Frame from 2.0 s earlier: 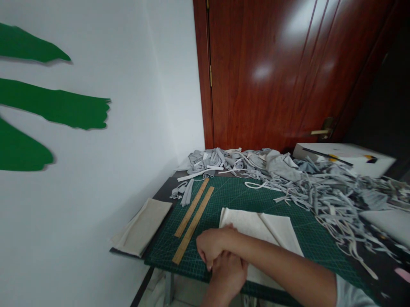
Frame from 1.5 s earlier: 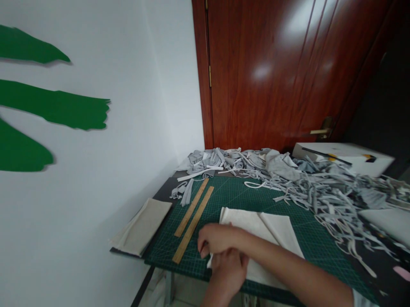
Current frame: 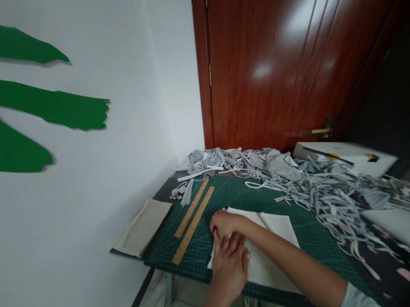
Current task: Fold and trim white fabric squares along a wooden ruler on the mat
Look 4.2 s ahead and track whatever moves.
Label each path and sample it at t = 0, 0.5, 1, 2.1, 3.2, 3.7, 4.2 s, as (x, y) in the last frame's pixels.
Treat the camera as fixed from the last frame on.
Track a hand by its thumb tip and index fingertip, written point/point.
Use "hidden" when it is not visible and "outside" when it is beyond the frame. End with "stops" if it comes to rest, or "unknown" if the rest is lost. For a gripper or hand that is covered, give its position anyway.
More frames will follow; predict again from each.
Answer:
white fabric square: (258, 253) (257, 253) (257, 252) (267, 243) (269, 240) (268, 240) (266, 243)
left hand: (248, 252)/(246, 238) (247, 252)/(245, 236) (248, 253)/(245, 238) (235, 214)/(232, 211) (229, 206)/(228, 206) (223, 213)/(220, 214) (225, 235)/(223, 239)
right hand: (219, 239)/(214, 238) (218, 235)/(211, 237) (212, 234)/(214, 226) (233, 231)/(231, 214) (231, 231)/(229, 214) (229, 230)/(227, 214) (228, 219)/(223, 218)

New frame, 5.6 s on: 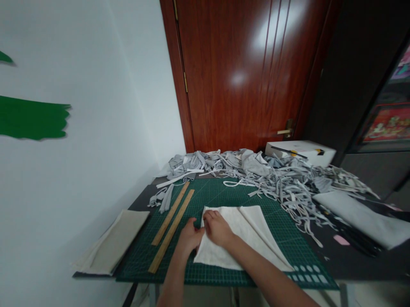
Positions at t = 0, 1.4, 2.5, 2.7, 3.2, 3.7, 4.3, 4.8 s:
white fabric square: (241, 236) (241, 239) (233, 233) stops
left hand: (200, 228)/(196, 220) (239, 212)/(243, 209) (260, 214)/(262, 214) (261, 215)/(264, 210) (263, 217)/(266, 212) (264, 217)/(269, 213) (263, 217)/(272, 208) (265, 217)/(268, 209)
right hand: (207, 224)/(203, 220) (258, 213)/(258, 213) (264, 207)/(262, 205) (265, 207)/(263, 205) (261, 203)/(263, 204) (258, 208)/(261, 209) (257, 202)/(258, 201) (259, 198)/(260, 196)

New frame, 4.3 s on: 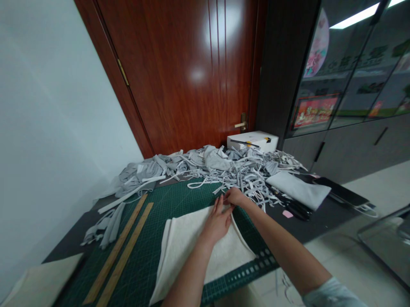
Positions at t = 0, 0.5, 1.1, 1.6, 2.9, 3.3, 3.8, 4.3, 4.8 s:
white fabric square: (199, 242) (199, 242) (200, 241) (200, 242) (200, 242) (200, 242) (202, 243) (204, 239) (208, 266)
left hand: (228, 217)/(235, 205) (229, 217)/(232, 207) (227, 215)/(231, 205) (226, 214)/(231, 205) (235, 218)/(232, 204) (228, 214)/(230, 203) (204, 282)/(208, 265) (154, 271)/(158, 268) (132, 216)/(129, 212)
right hand: (222, 202)/(223, 200) (224, 197)/(225, 194) (234, 225)/(236, 225) (232, 221)/(230, 213) (264, 250)/(254, 245) (250, 273)/(234, 254) (259, 266)/(237, 252) (255, 234)/(250, 233) (279, 208)/(271, 207)

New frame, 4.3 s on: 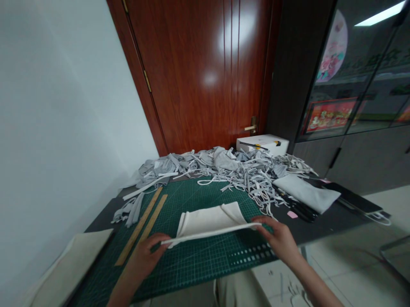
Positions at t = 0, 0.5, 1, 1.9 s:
white fabric square: (211, 223) (214, 234) (187, 246) (212, 265)
left hand: (170, 243)/(172, 242) (158, 194)/(155, 192) (193, 191)/(197, 202) (216, 229)/(215, 226)
right hand: (256, 224)/(252, 224) (273, 195)/(268, 195) unknown

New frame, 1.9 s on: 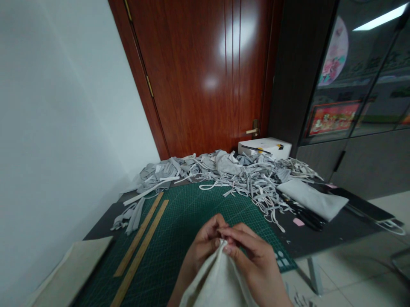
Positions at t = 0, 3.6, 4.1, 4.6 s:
white fabric square: (218, 283) hidden (216, 242) (213, 237)

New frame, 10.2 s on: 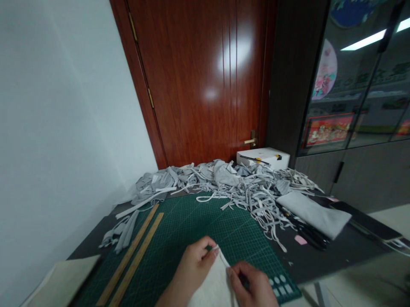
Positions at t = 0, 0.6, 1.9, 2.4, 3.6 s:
white fabric square: (215, 286) (212, 280) (217, 285) (216, 280) (216, 277)
left hand: (219, 248)/(216, 255) (204, 247)/(199, 246) (214, 260)/(215, 235) (204, 246)/(211, 234) (208, 236)/(208, 238)

